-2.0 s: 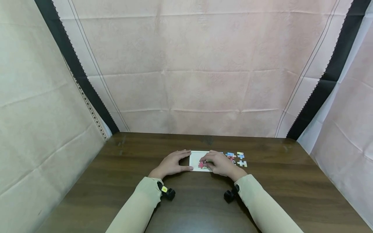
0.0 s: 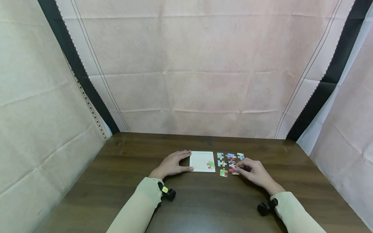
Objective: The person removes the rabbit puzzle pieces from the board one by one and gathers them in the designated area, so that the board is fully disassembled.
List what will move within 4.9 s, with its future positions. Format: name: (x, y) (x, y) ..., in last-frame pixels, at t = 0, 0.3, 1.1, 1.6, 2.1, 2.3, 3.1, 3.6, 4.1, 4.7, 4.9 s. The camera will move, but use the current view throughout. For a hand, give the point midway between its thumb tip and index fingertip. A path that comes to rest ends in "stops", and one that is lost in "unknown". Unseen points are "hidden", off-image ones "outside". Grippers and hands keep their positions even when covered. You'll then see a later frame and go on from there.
right hand: (234, 169) (234, 173) (234, 173) (234, 173) (233, 169) (231, 166) (207, 159) (208, 164) stops

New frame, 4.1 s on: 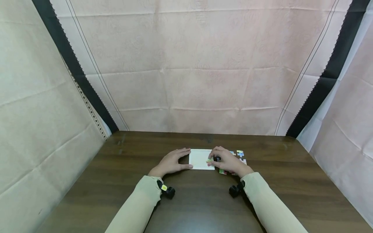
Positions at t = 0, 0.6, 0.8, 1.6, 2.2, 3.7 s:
green and pink corner puzzle piece: (210, 162) (209, 161) (209, 161) (209, 161) (218, 160) (247, 172)
right hand: (207, 162) (207, 161) (207, 161) (207, 159) (215, 158) (244, 169)

